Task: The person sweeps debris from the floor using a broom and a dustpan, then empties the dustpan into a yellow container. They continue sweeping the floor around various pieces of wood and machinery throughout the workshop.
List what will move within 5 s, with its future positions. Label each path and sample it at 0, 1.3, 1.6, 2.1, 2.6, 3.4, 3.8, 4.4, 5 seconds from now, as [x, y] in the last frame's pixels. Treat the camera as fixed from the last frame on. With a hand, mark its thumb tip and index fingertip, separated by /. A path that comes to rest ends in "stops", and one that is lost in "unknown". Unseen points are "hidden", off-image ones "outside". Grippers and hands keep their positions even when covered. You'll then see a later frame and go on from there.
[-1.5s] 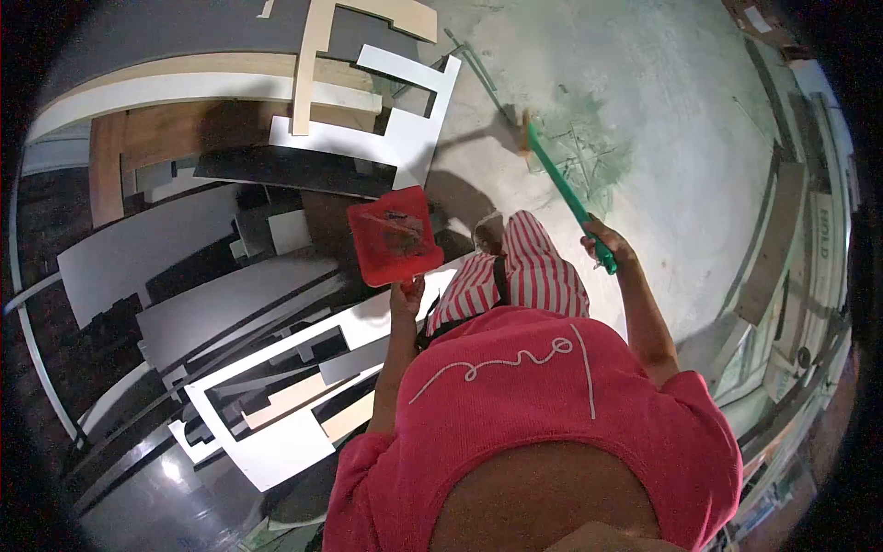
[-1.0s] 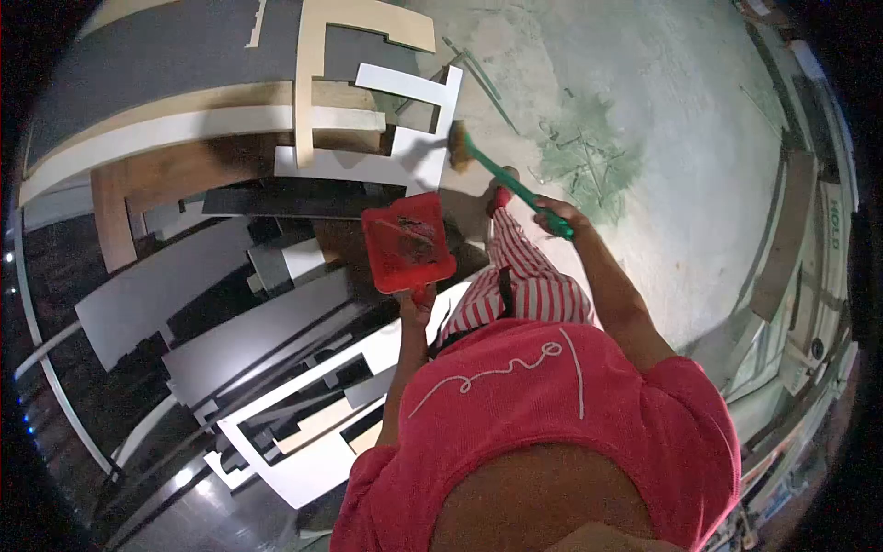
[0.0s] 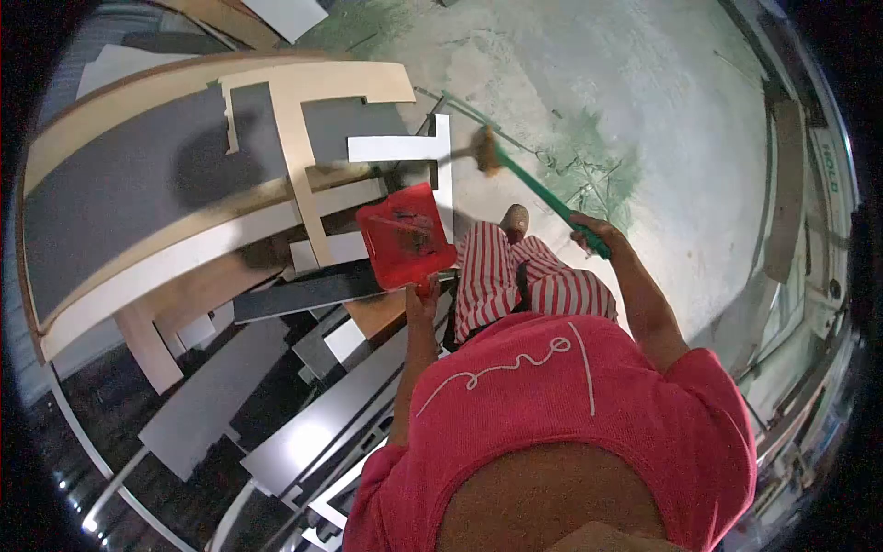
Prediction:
red plastic dustpan: [406, 237] [395, 114] [412, 90] [389, 97] [375, 106] [396, 57] [367, 41] [372, 22] [369, 23]
green-handled broom: [539, 190] [553, 136] [571, 151] [468, 56] [566, 104] [458, 7] [469, 8] [479, 7] [512, 29]
left hand: [412, 280]/[421, 272] [382, 148]/[392, 146] [391, 131]/[403, 129] [363, 134]/[374, 135] [358, 138]/[365, 138] [371, 84]/[382, 87] [352, 67]/[362, 69] [356, 46]/[366, 49] [353, 44]/[362, 45]
right hand: [576, 217]/[571, 214] [570, 176]/[566, 185] [582, 198]/[580, 191] [478, 77]/[479, 79] [575, 137]/[571, 145] [475, 30]/[471, 32] [482, 24]/[480, 28] [503, 28]/[497, 31] [528, 49]/[530, 56]

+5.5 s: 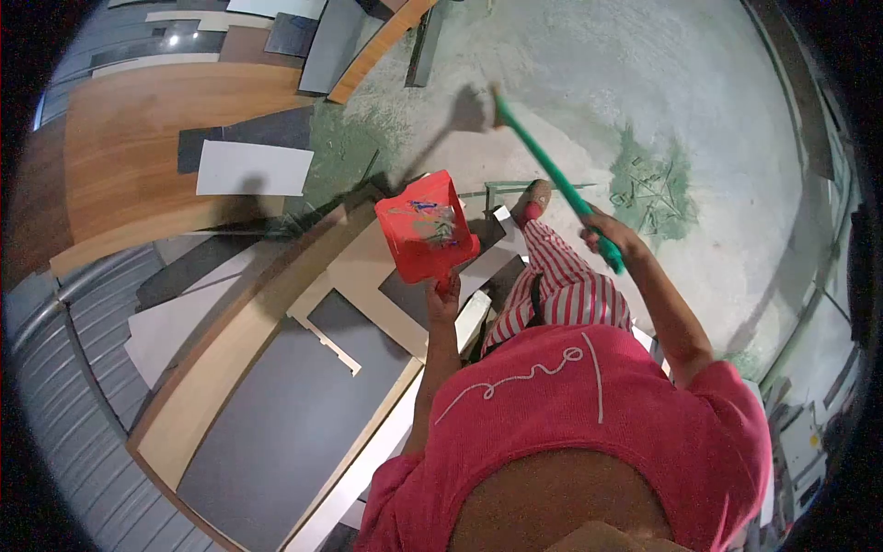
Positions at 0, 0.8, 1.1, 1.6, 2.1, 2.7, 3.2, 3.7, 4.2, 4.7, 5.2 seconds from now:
red plastic dustpan: [426, 230] [446, 240] [456, 211] [467, 189] [462, 210] [505, 241] [505, 301] [532, 298] [573, 306] [589, 333] [578, 364]
green-handled broom: [550, 170] [636, 184] [629, 187] [513, 98] [651, 166] [677, 277] [663, 264] [700, 319] [698, 323] [711, 358] [721, 337]
pile of green scraps and dust: [651, 188] [651, 188] [651, 188] [651, 188] [651, 188] [651, 188] [651, 188] [678, 227] [688, 222] stops
left hand: [433, 278]/[440, 267] [448, 286]/[453, 275] [455, 269]/[462, 258] [458, 251]/[470, 242] [454, 254]/[467, 245] [493, 296]/[505, 288] [498, 338]/[503, 327] [520, 335]/[530, 330] [560, 350]/[563, 338] [578, 369]/[580, 361] [575, 393]/[577, 380]
right hand: [585, 216]/[577, 209] [651, 218]/[650, 231] [645, 243]/[642, 249] [523, 121]/[524, 125] [660, 206]/[655, 216] [675, 319]/[671, 317] [663, 292]/[660, 297] [696, 358]/[694, 347] [698, 352]/[696, 344] [714, 395]/[713, 377] [727, 366]/[726, 353]

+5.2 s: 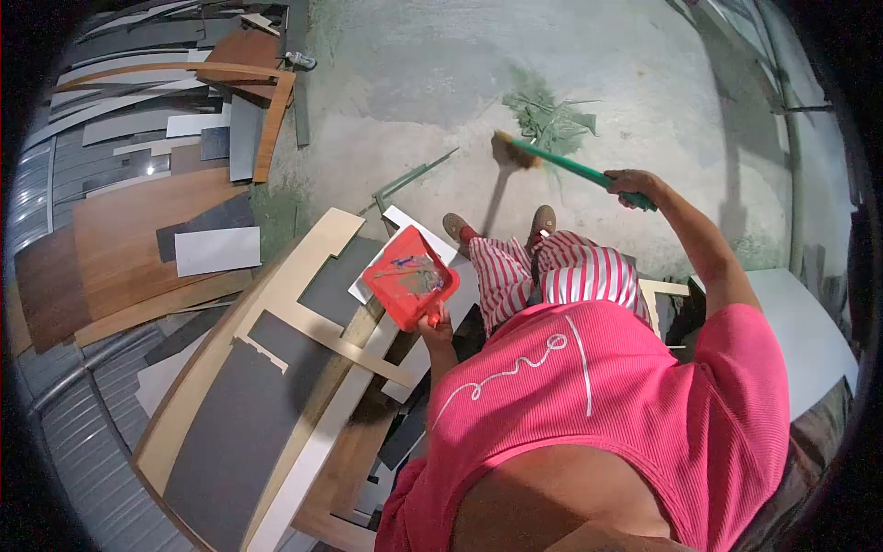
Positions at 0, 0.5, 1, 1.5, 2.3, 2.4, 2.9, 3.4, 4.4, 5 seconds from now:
red plastic dustpan: [411, 279] [417, 273] [419, 244] [402, 171] [362, 155] [362, 157] [383, 149] [395, 144] [451, 91] [430, 175]
green-handled broom: [571, 166] [575, 210] [595, 179] [603, 248] [518, 146] [529, 167] [538, 193] [614, 196] [651, 95] [606, 84]
pile of green scraps and dust: [549, 119] [549, 119] [558, 114] [554, 103] [535, 95] [541, 104] [541, 104] [541, 104] [541, 104] [525, 95]
left hand: [425, 312]/[427, 300] [431, 305]/[434, 296] [423, 282]/[428, 272] [391, 212]/[402, 208] [345, 192]/[360, 189] [346, 191]/[360, 190] [361, 184]/[373, 183] [372, 180]/[383, 180] [448, 140]/[458, 136] [447, 212]/[452, 204]
right hand: [612, 192]/[607, 183] [625, 231]/[615, 220] [635, 230]/[628, 204] [603, 311]/[612, 296] [502, 170]/[508, 171] [513, 198]/[519, 195] [533, 214]/[531, 226] [592, 200]/[590, 206] [653, 131]/[655, 128] [645, 121]/[639, 112]

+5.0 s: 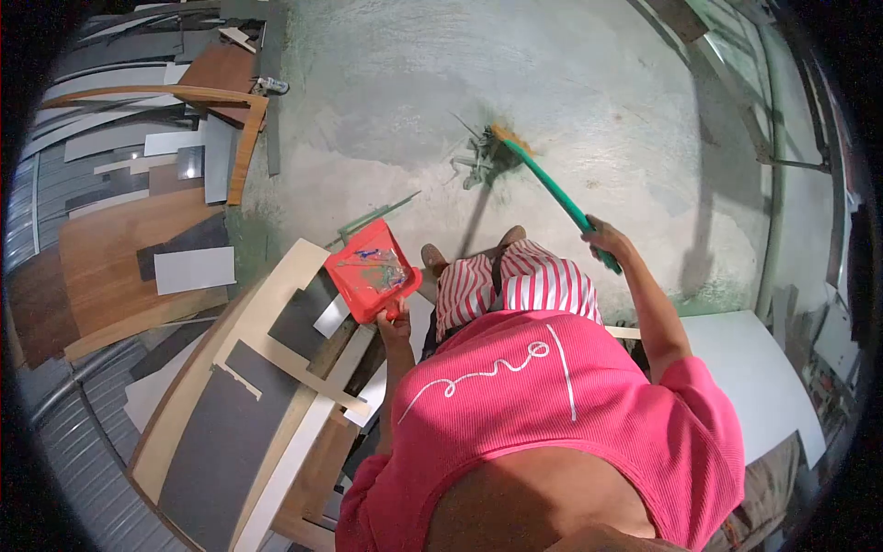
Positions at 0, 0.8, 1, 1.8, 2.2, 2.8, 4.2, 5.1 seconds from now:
red plastic dustpan: [373, 272] [373, 228] [369, 251] [371, 292] [372, 256] [372, 260] [415, 211] [458, 217]
green-handled broom: [553, 189] [573, 213] [602, 192] [520, 123] [526, 168] [535, 174] [518, 201] [532, 180]
left hand: [386, 308]/[392, 299] [379, 277]/[384, 267] [377, 294]/[382, 282] [386, 333]/[388, 324] [382, 306]/[383, 292] [381, 310]/[385, 296] [399, 237]/[402, 238] [448, 239]/[452, 243]
right hand: [585, 238]/[584, 221] [601, 271]/[602, 253] [604, 236]/[607, 229] [520, 152]/[526, 144] [557, 200]/[554, 185] [560, 211]/[558, 197] [522, 273]/[535, 258] [528, 229]/[544, 224]

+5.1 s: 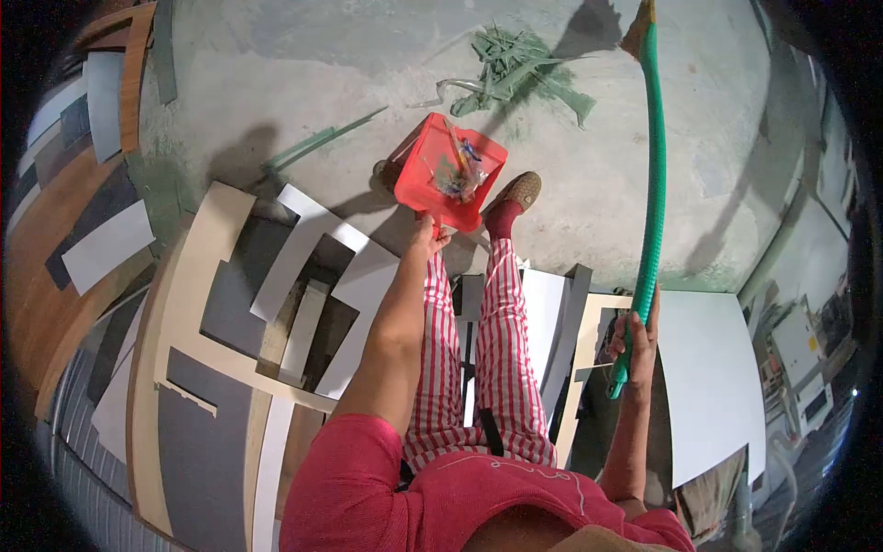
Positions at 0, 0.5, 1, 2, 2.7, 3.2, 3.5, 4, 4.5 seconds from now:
red plastic dustpan: [450, 172] [455, 162] [449, 116] [438, 117] [438, 125] [423, 149] [422, 159] [406, 172] [398, 196]
green-handled broom: [657, 186] [637, 186] [613, 172] [603, 223] [486, 269] [557, 163] [501, 231] [578, 211] [467, 299]
pile of green scraps and dust: [517, 69] [517, 69] [517, 69] [446, 111] [436, 131] [429, 146] [427, 158] [415, 159] [403, 205]
left hand: [431, 212]/[437, 218] [441, 206]/[445, 209] [423, 144]/[431, 151] [410, 151]/[412, 156] [403, 165]/[411, 172] [411, 190]/[419, 190] [409, 190]/[416, 188] [398, 212]/[407, 211] [387, 234]/[395, 236]
right hand: [637, 314]/[654, 287] [623, 318]/[641, 292] [612, 304]/[631, 273] [612, 421]/[632, 386] [558, 443]/[565, 401] [618, 328]/[626, 278] [598, 372]/[600, 326] [626, 386]/[644, 337] [566, 437]/[565, 400]

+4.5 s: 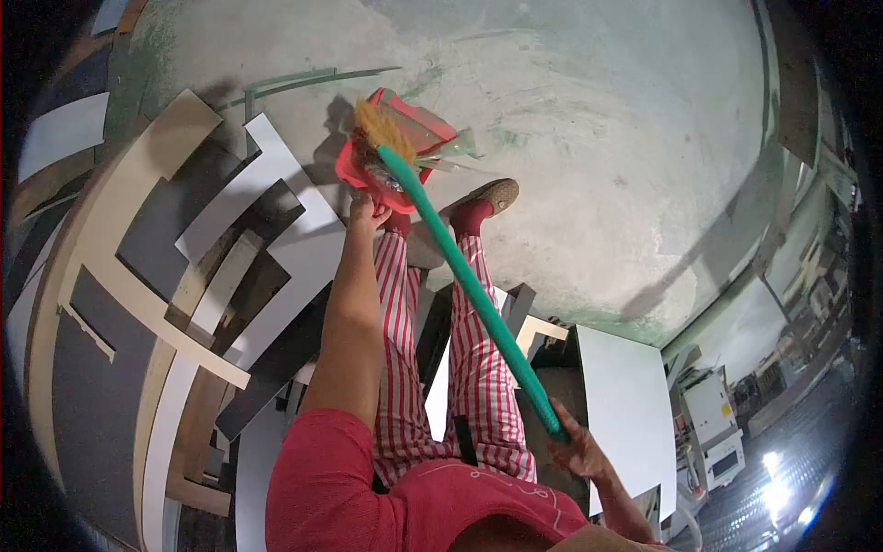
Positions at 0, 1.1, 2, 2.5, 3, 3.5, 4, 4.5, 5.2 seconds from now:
red plastic dustpan: [395, 152] [350, 167] [337, 166] [225, 111] [40, 253] [550, 533] [750, 405] [725, 435] [734, 429]
green-handled broom: [465, 273] [416, 282] [392, 309] [477, 368] outside [554, 539] [532, 544] [602, 540] [660, 505]
pile of green scraps and dust: [386, 168] [325, 181] [239, 183] [138, 196] hidden outside [750, 489] [722, 469] [734, 454]
left hand: [367, 189]/[375, 194] [327, 203]/[335, 208] [322, 225]/[329, 226] [244, 219]/[259, 205] [153, 390]/[167, 367] [366, 543]/[407, 538] [708, 448]/[697, 446] [713, 451]/[705, 447] [728, 436]/[723, 437]
right hand: [557, 441]/[563, 400] [486, 472]/[496, 432] [483, 468]/[487, 426] outside/[546, 532] outside [525, 547]/[516, 545] outside outside [639, 526]/[636, 521]

